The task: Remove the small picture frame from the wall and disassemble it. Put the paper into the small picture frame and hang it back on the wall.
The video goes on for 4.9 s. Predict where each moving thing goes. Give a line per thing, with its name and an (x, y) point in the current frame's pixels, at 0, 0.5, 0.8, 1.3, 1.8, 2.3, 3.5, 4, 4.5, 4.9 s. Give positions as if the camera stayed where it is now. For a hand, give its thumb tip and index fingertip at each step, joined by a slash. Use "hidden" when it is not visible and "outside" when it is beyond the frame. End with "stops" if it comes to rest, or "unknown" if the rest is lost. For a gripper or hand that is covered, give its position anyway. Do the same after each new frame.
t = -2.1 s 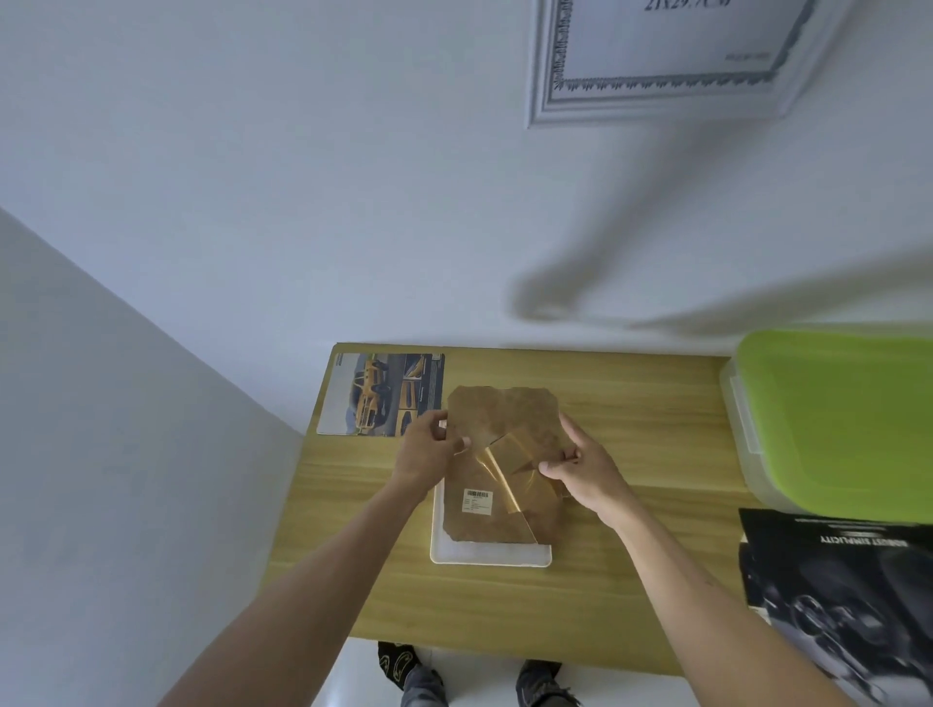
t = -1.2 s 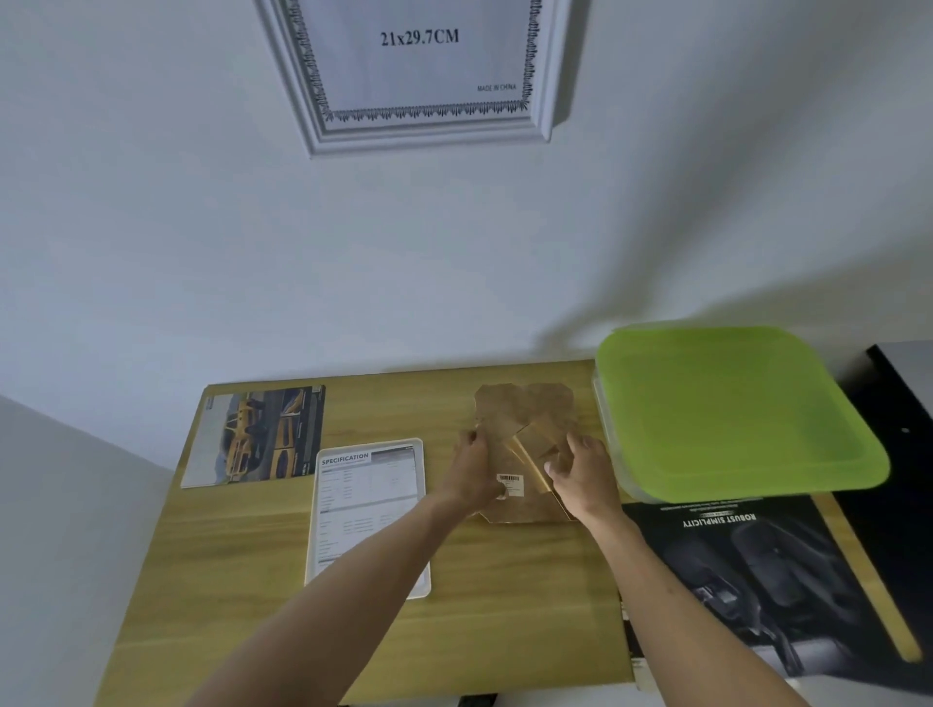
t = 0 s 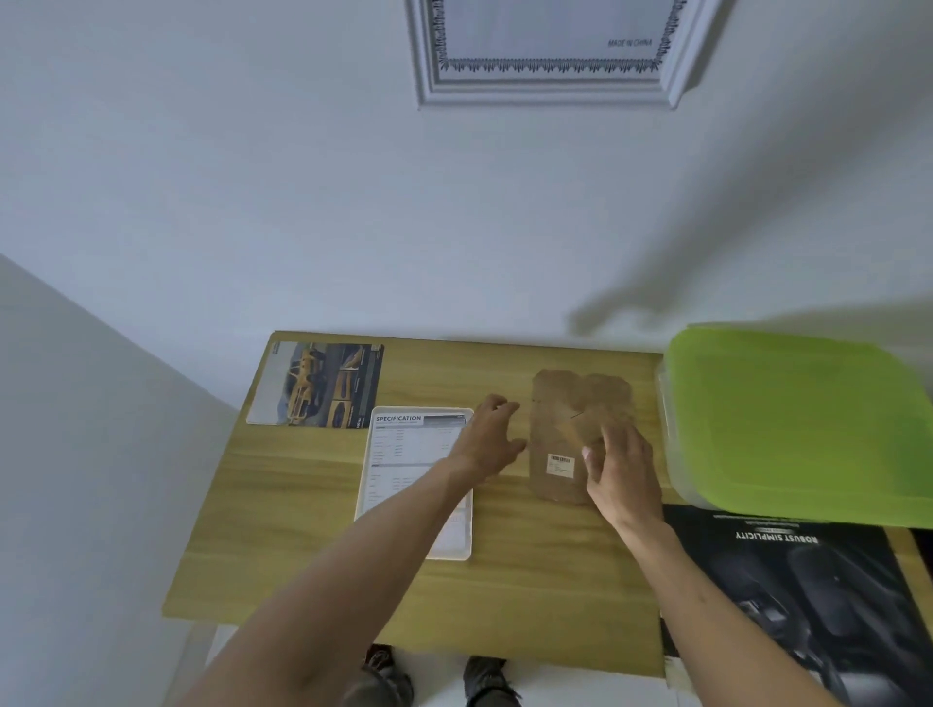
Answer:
white specification sheet: (417, 478) (417, 478) (416, 484) (417, 473) (488, 509) (665, 603) (761, 622) (729, 590) stops
left hand: (523, 441)/(512, 402) (384, 485)/(371, 456) (376, 515)/(366, 480) (383, 494)/(371, 453) (440, 529)/(446, 464) (620, 637)/(623, 564) (709, 618)/(683, 578) (504, 518)/(477, 476) (326, 438)/(313, 418) (295, 417)/(282, 374)
right hand: (591, 456)/(604, 436) (458, 484)/(468, 478) (451, 496)/(455, 499) (453, 490)/(459, 473) (531, 541)/(546, 488) (716, 640)/(712, 581) (784, 615)/(785, 574) (573, 518)/(576, 472) (381, 429)/(393, 393) (322, 423)/(332, 379)

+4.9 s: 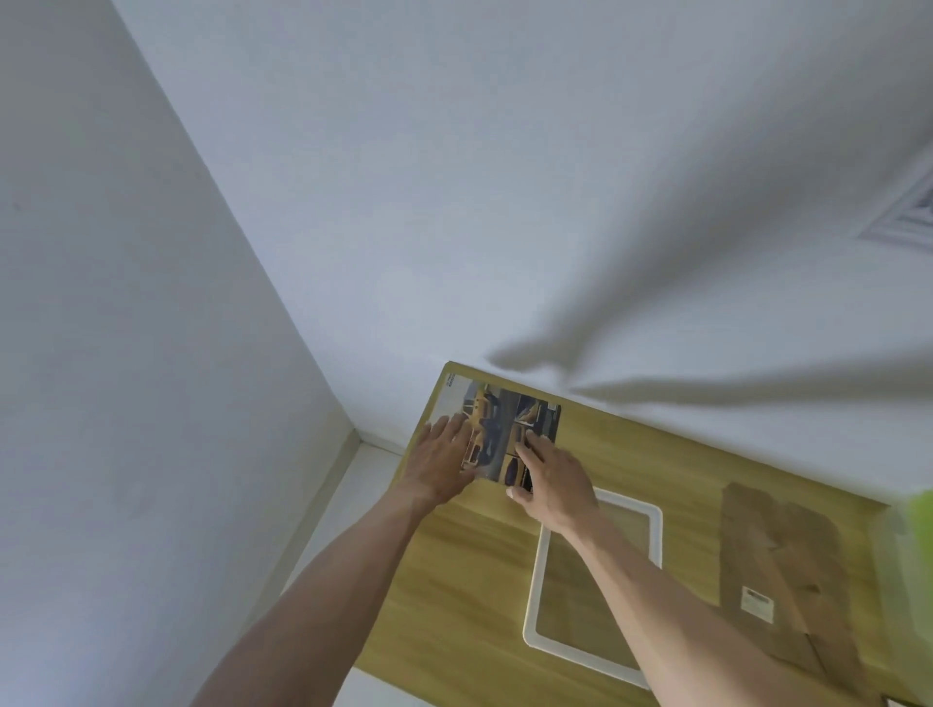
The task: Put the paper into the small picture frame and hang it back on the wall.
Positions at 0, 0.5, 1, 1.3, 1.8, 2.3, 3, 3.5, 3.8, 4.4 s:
yellow truck picture paper: (493, 431) (483, 425) (498, 426) (591, 454) (722, 568) (648, 625) (637, 616) (634, 617) (645, 627) outside
left hand: (478, 466)/(470, 416) (461, 463)/(449, 468) (479, 439)/(469, 415) (535, 431)/(513, 400) (623, 558)/(618, 499) (555, 602)/(560, 541) (557, 589)/(548, 562) (552, 583)/(548, 554) (554, 584)/(549, 556) (715, 585)/(693, 543)
right hand: (508, 482)/(519, 435) (500, 480)/(500, 438) (534, 433)/(523, 421) (640, 439)/(629, 410) (726, 550)/(747, 512) (656, 608)/(652, 571) (642, 603)/(657, 556) (639, 601)/(657, 554) (642, 603)/(661, 556) (812, 620)/(831, 585)

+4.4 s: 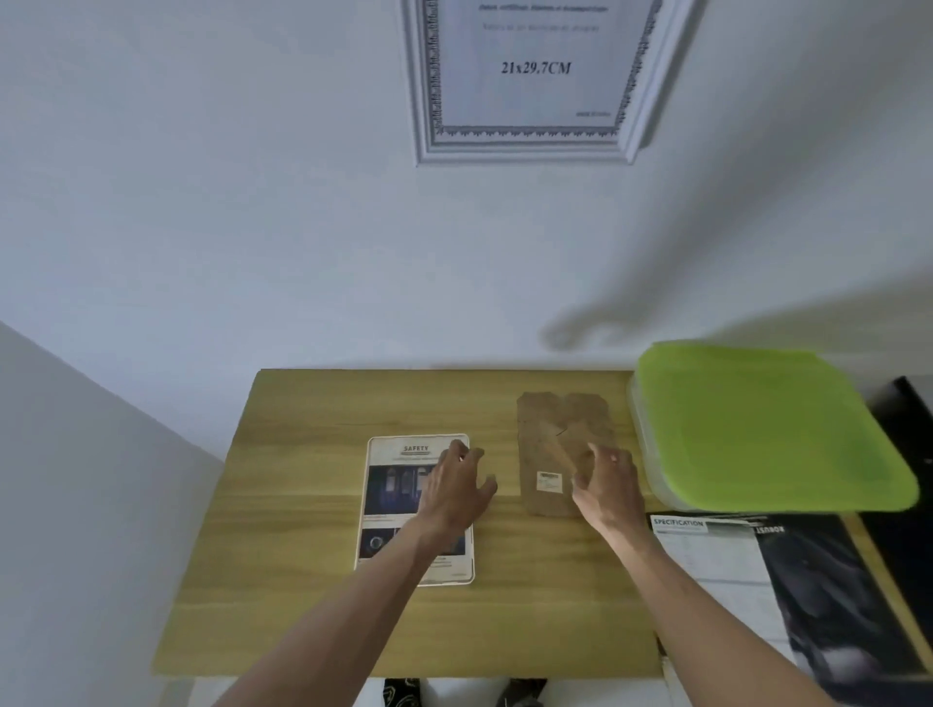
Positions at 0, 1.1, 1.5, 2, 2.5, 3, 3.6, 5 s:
brown frame backing board: (566, 452) (441, 466) (419, 502) (423, 510) (422, 511) (424, 511) (424, 512) (571, 414)
small white picture frame: (417, 507) (417, 507) (417, 507) (417, 507) (417, 507) (417, 507) (417, 507) (561, 414)
left hand: (493, 475)/(480, 449) (392, 498)/(391, 468) (364, 546)/(367, 505) (371, 549)/(365, 541) (372, 554)/(366, 513) (376, 545)/(396, 444) (377, 551)/(394, 446) (582, 406)/(571, 418)
right hand: (577, 474)/(591, 443) (472, 516)/(495, 462) (454, 555)/(476, 497) (457, 564)/(478, 508) (453, 555)/(470, 488) (455, 558)/(440, 447) (455, 556)/(441, 448) (599, 359)/(594, 364)

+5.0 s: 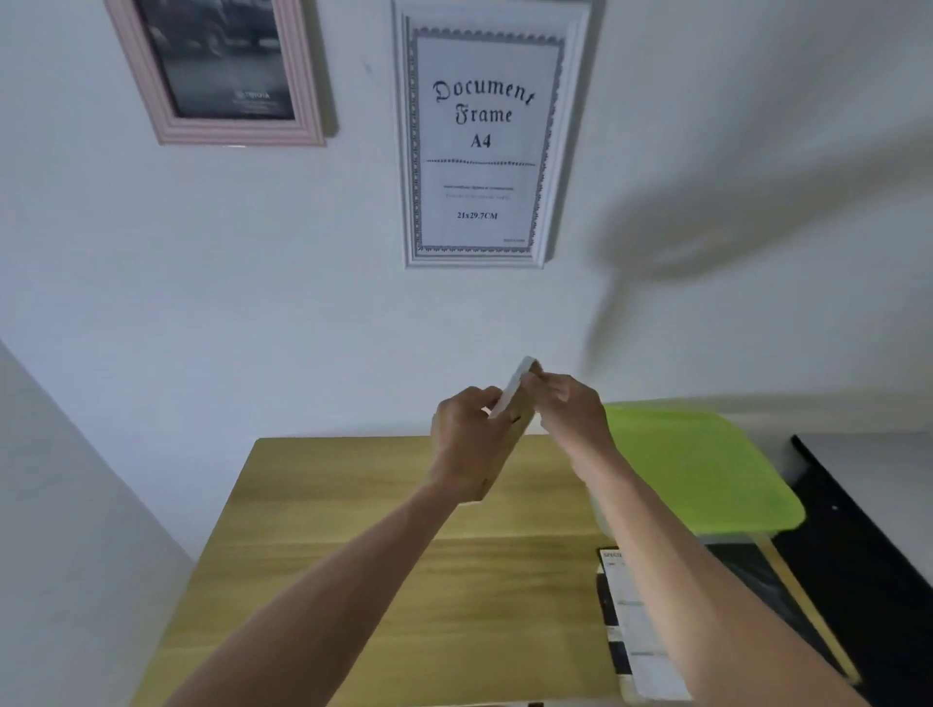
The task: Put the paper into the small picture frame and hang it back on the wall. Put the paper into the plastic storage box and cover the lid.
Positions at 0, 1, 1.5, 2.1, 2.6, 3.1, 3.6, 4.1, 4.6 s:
small white picture frame: (504, 420) (721, 238) (750, 42) (721, 30) (719, 30) (721, 34) (723, 26) stops
yellow truck picture paper: hidden (724, 238) (752, 41) (723, 29) (721, 30) (721, 33) (723, 26) (723, 26) hidden
green plastic box lid: (697, 466) (697, 466) (697, 466) (697, 466) (697, 466) (697, 466) (697, 466) (697, 466) (677, 473)
left hand: (515, 407)/(510, 418) (689, 182)/(679, 175) outside outside outside outside (709, 6)/outside (678, 287)/(652, 269) (657, 478)/(608, 480)
right hand: (523, 374)/(525, 386) (824, 167)/(816, 148) outside outside outside outside (847, 21)/outside (768, 297)/(771, 286) (760, 444)/(774, 431)

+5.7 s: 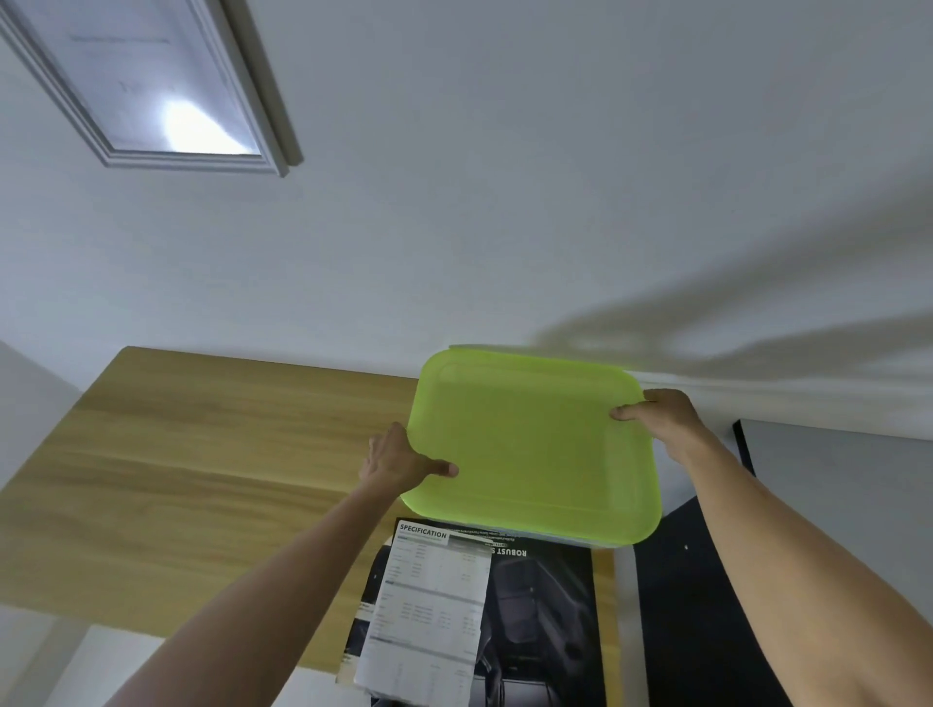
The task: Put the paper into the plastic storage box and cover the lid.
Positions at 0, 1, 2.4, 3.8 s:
green plastic box lid: (531, 445) (296, 434) (284, 441) (284, 441)
black car brochure pages: (510, 624) (510, 624) (510, 624) (493, 636)
left hand: (462, 470)/(408, 442) (216, 462)/(192, 439) (245, 463)/(232, 441) (377, 619)/(374, 596)
right hand: (604, 417)/(626, 409) (374, 458)/(407, 425) (359, 461)/(364, 439) (533, 658)/(592, 632)

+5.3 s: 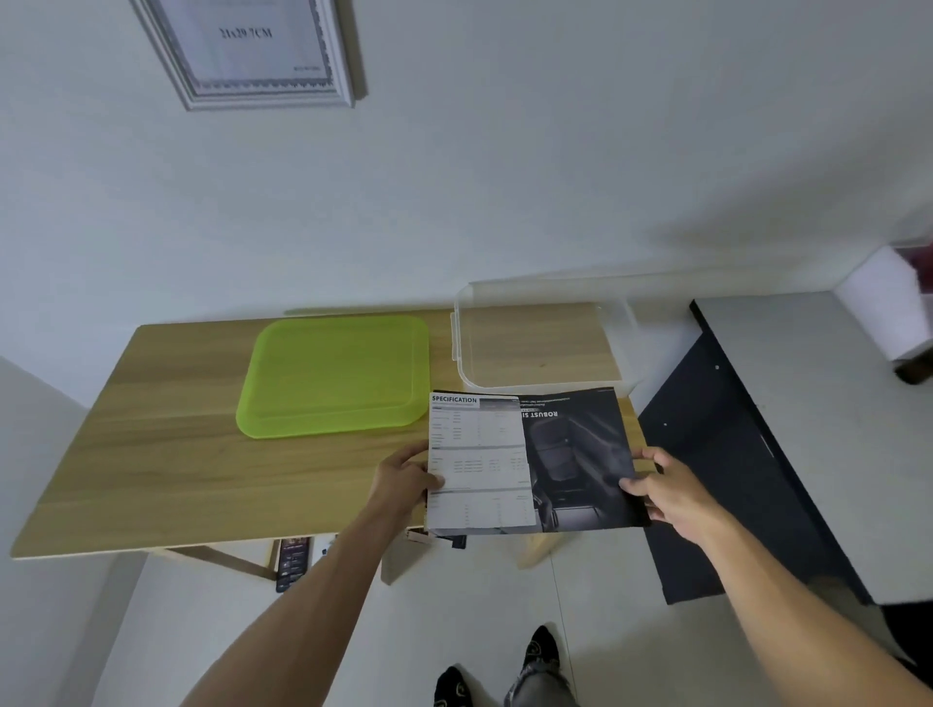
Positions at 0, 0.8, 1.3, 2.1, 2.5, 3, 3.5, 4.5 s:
white specification sheet: (480, 461) (505, 320) (511, 350) (507, 362) stops
green plastic box lid: (337, 375) (337, 375) (337, 375) (337, 375) (337, 375) (337, 375) (340, 376) (466, 341)
black car brochure pages: (545, 461) (557, 318) (553, 342) (552, 353) stops
left hand: (438, 493)/(436, 450) (469, 338)/(473, 309) (485, 361)/(475, 336) (490, 382)/(491, 364) (495, 347)/(489, 330) (337, 353)/(302, 336) (286, 388)/(240, 382) (402, 344)/(382, 346)
right hand: (622, 491)/(623, 463) (619, 335)/(623, 315) (605, 349)/(613, 339) (572, 374)/(571, 342) (553, 356)/(560, 326) (395, 341)/(406, 313) (387, 382)/(427, 359) (533, 351)/(547, 330)

